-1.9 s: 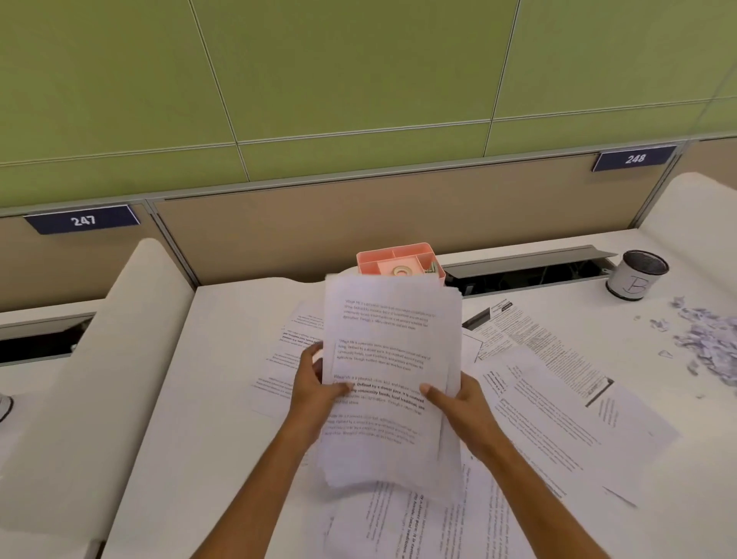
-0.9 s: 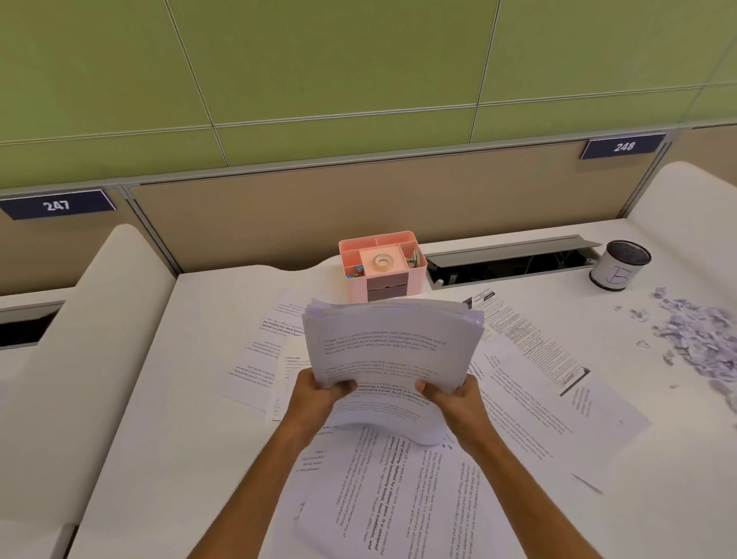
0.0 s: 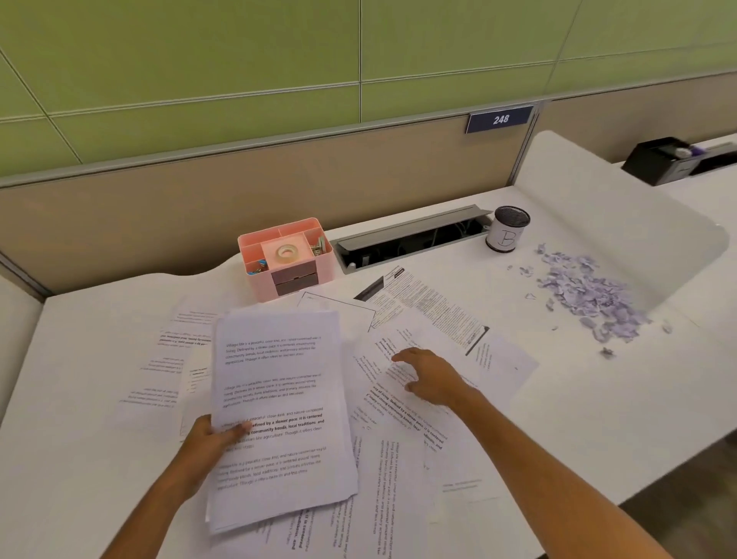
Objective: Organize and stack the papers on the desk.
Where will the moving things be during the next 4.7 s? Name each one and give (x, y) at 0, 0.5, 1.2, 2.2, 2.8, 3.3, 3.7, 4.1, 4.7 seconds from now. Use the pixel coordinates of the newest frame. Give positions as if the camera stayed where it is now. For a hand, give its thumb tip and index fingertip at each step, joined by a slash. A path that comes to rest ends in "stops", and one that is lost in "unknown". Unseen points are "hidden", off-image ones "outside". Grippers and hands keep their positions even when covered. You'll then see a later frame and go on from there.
thick stack of printed papers: (280, 417) (279, 423) (274, 425) (259, 433) (273, 413) (268, 360) (261, 375) (262, 373) (220, 384)
white printed sheet: (412, 398) (405, 390) (410, 401) (293, 342) (250, 403) (238, 372) (232, 392) (237, 392) (216, 395)
left hand: (252, 424)/(251, 414) (252, 430)/(250, 420) (245, 433)/(241, 423) (235, 426)/(235, 417) (210, 409)/(225, 407) (223, 390)/(227, 376) (228, 397)/(216, 366) (231, 398)/(214, 374) (198, 419)/(180, 411)
right hand: (406, 385)/(392, 353) (400, 398)/(365, 334) (403, 377)/(386, 347) (341, 307)/(336, 301) (303, 377)/(304, 369) (307, 356)/(304, 335) (304, 363)/(303, 335) (301, 364)/(301, 338) (323, 421)/(333, 376)

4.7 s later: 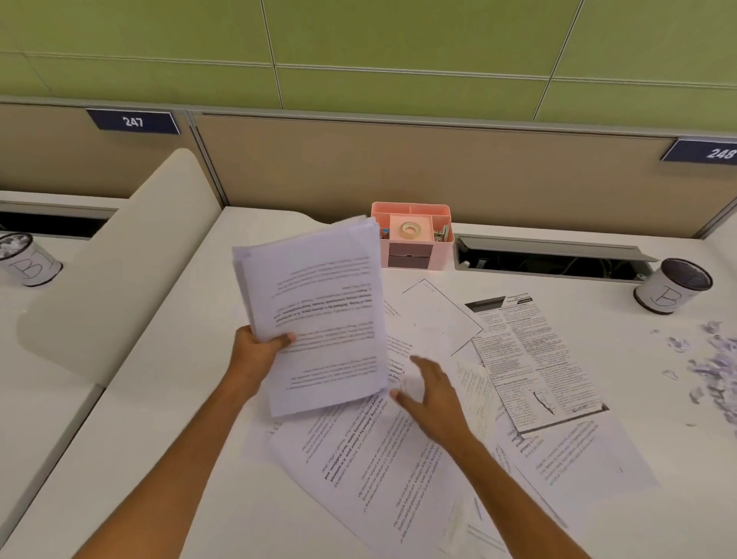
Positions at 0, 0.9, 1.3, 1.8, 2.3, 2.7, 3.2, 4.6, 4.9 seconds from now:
thick stack of printed papers: (320, 317) (241, 369) (240, 369) (256, 371) (261, 365) (261, 366) (263, 368) (275, 331) (268, 328)
white printed sheet: (320, 319) (241, 369) (240, 369) (256, 371) (261, 365) (261, 366) (263, 368) hidden hidden
white printed sheet: (371, 455) (422, 410) (466, 397) (426, 366) stops
few white printed sheets: hidden (338, 398) (338, 398) (338, 398) (344, 391) (347, 388) (349, 358) (262, 316) (259, 317)
left hand: (296, 336)/(285, 324) (219, 386)/(216, 362) (216, 383)/(214, 362) (232, 374)/(227, 359) (236, 369)/(232, 356) (235, 370)/(231, 357) (237, 370)/(233, 355) (215, 296)/(263, 303) (206, 309)/(257, 301)
right hand: (390, 388)/(411, 355) (432, 413)/(447, 371) (487, 394)/(509, 368) (356, 356)/(388, 315) (360, 359)/(384, 313) (361, 359)/(379, 325) (368, 306)/(362, 300) (301, 256)/(307, 251) (296, 253)/(304, 244)

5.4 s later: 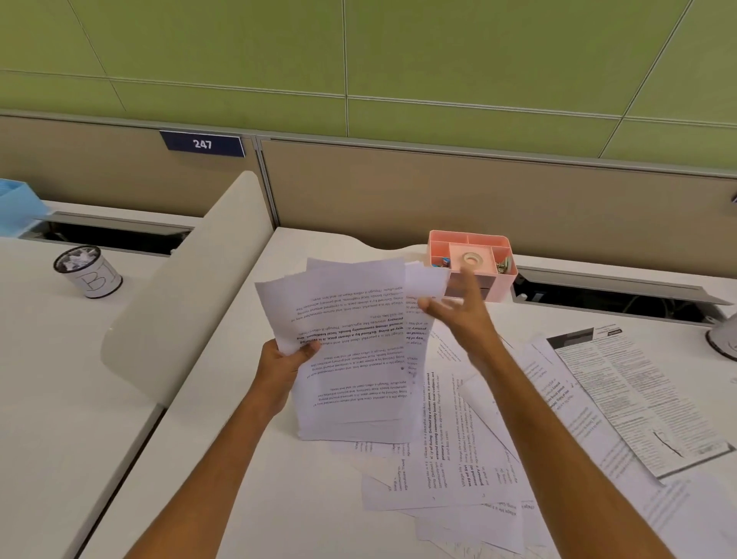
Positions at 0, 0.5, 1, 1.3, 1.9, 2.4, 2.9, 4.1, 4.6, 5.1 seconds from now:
thick stack of printed papers: (355, 349) (368, 328) (375, 348) (379, 350) (446, 353) (511, 353) (536, 358) (545, 382) (541, 389) (503, 398)
few white printed sheets: (351, 349) (368, 328) (375, 351) (379, 352) (446, 353) (511, 352) (536, 357) (545, 382) (541, 389) (503, 398)
white and cream printed sheets: (438, 421) (438, 421) (438, 421) (438, 421) (438, 421) (438, 421) (398, 389) (386, 407) (383, 389) (359, 321)
left hand: (320, 345)/(317, 332) (333, 342)/(327, 315) (343, 362)/(334, 338) (350, 367)/(342, 348) (373, 354)/(372, 344) (357, 355)/(331, 334) (400, 371)/(380, 324) (353, 389)/(324, 373) (347, 384)/(340, 374) (320, 334)/(321, 312)
right hand: (413, 300)/(448, 269) (402, 339)/(407, 316) (405, 357)/(411, 335) (408, 365)/(411, 346) (478, 358)/(475, 358) (535, 367)/(533, 359) (556, 375)/(556, 366) (567, 402)/(566, 391) (565, 411)/(564, 399) (526, 412)/(524, 405)

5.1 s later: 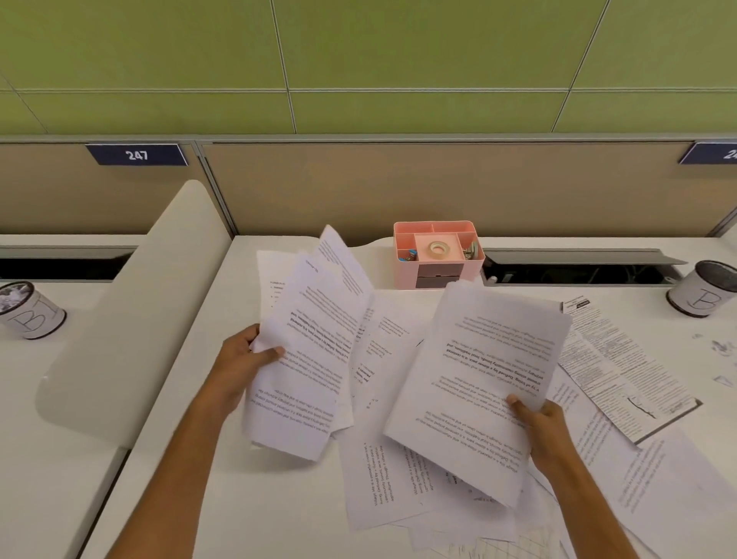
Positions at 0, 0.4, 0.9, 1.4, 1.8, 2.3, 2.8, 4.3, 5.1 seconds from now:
thick stack of printed papers: (481, 388) (439, 409) (404, 416) (398, 407) (402, 348) (409, 362) (412, 354) (495, 361) (492, 390)
few white printed sheets: (481, 388) (439, 409) hidden hidden hidden hidden hidden hidden hidden
white and cream printed sheets: (309, 346) (345, 351) (373, 422) (378, 412) (358, 386) (378, 423) (378, 406) (478, 344) (479, 382)
pair of white printed sheets: (374, 340) (374, 340) (374, 340) (374, 340) (374, 340) (374, 340) (374, 340) (329, 354) (333, 375)
left hand: (285, 350)/(284, 326) (315, 331)/(319, 307) (346, 409)/(344, 395) (362, 381)/(351, 363) (352, 352)/(348, 328) (370, 354)/(364, 329) (380, 343)/(358, 302) (302, 367)/(284, 343) (293, 376)/(292, 364)
right hand: (505, 399)/(502, 392) (453, 406)/(449, 399) (455, 391)/(445, 387) (434, 400)/(429, 381) (440, 374)/(434, 356) (438, 370)/(439, 351) (436, 359)/(447, 328) (513, 372)/(517, 358) (510, 390)/(516, 378)

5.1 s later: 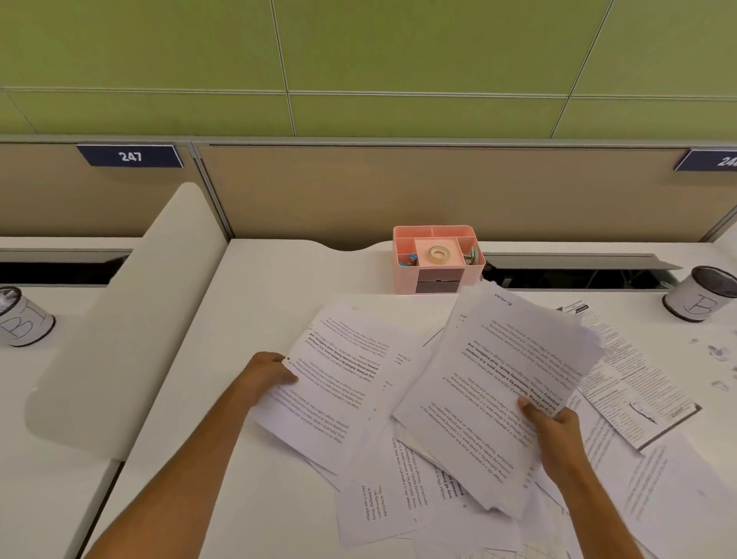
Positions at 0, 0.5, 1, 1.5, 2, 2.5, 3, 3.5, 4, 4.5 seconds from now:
thick stack of printed papers: (497, 398) (492, 405) (470, 428) (424, 405) (418, 344) (406, 354) (415, 360) (415, 361) (413, 358) (417, 383)
white and cream printed sheets: (497, 398) (492, 405) (470, 428) hidden hidden hidden hidden hidden hidden hidden
pair of white printed sheets: (334, 383) (344, 362) (393, 338) (415, 393) (420, 345) (408, 359) (417, 369) (418, 369) (417, 364) (427, 392)
left hand: (293, 383)/(292, 371) (303, 365)/(316, 349) (333, 351)/(345, 324) (363, 406)/(364, 375) (362, 368)/(353, 341) (363, 374)/(363, 344) (372, 369)/(362, 340) (377, 377)/(363, 343) (377, 375)/(371, 356) (381, 388)/(380, 371)
right hand: (517, 399)/(520, 386) (515, 408)/(518, 395) (485, 412)/(484, 401) (454, 409)/(445, 395) (454, 362)/(454, 344) (442, 369)/(442, 352) (444, 373)/(455, 345) (442, 372)/(450, 350) (434, 376)/(439, 354) (451, 398)/(452, 375)

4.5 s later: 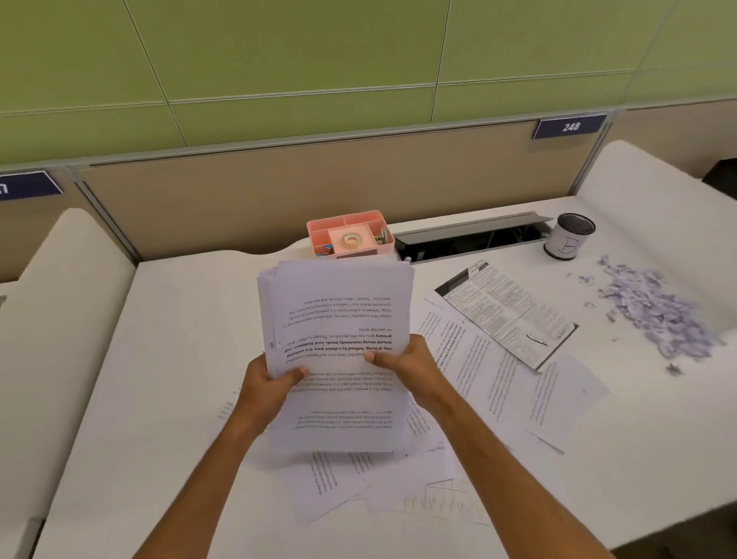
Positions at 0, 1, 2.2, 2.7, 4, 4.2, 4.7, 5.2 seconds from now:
thick stack of printed papers: (337, 355) (346, 398) (341, 394) (342, 397) (348, 393) (345, 392) (347, 399) (334, 443)
white printed sheet: (466, 363) (466, 363) (479, 372) (461, 380) (491, 353) (485, 339) (382, 268) (355, 384)
pair of white printed sheets: (337, 355) (346, 398) (341, 394) (342, 397) (348, 393) (345, 392) (347, 399) (334, 443)
black-banded leaflet with white sheets: (507, 313) (507, 313) (463, 350) (455, 362) (493, 289) (493, 259) (446, 246) (396, 339)
left hand: (307, 368)/(303, 353) (322, 394)/(313, 377) (320, 390)/(307, 376) (320, 390)/(309, 376) (321, 391)/(313, 375) (323, 393)/(315, 376) (323, 394)/(318, 377) (298, 355)/(307, 362)
right hand: (367, 359)/(366, 340) (509, 357)/(523, 342) (487, 400)/(482, 396) (473, 353)/(498, 314) (520, 252)/(508, 242) (525, 230)/(519, 220) (495, 237)/(490, 224) (425, 303)/(417, 297)

